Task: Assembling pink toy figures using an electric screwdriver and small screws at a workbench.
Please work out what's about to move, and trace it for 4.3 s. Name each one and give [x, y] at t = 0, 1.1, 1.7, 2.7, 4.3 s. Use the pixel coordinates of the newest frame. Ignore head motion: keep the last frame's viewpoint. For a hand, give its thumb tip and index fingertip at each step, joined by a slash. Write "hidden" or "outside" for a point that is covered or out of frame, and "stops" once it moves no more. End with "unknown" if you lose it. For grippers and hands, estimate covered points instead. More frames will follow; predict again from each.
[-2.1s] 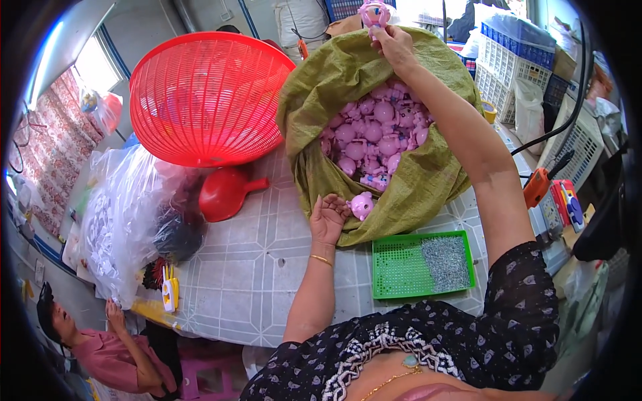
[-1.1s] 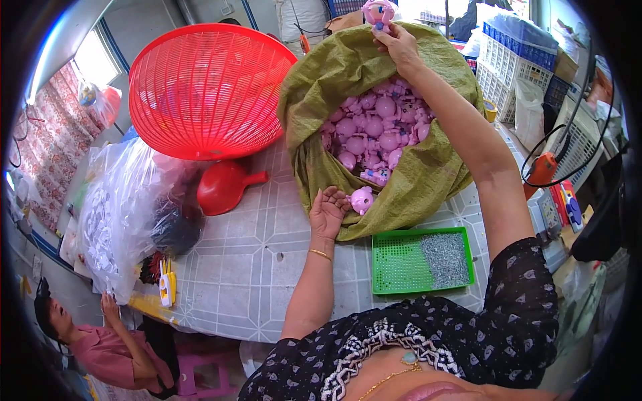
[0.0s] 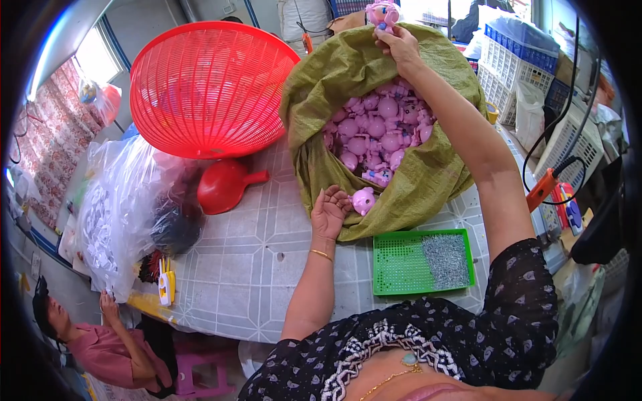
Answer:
pink toy figure: [382, 15] [385, 13] [324, 10] [303, 39] hidden
right hand: [376, 30]/[379, 28] [382, 20]/[380, 28] [320, 18]/[323, 26] [304, 45]/[306, 46] [359, 294]/[347, 289]

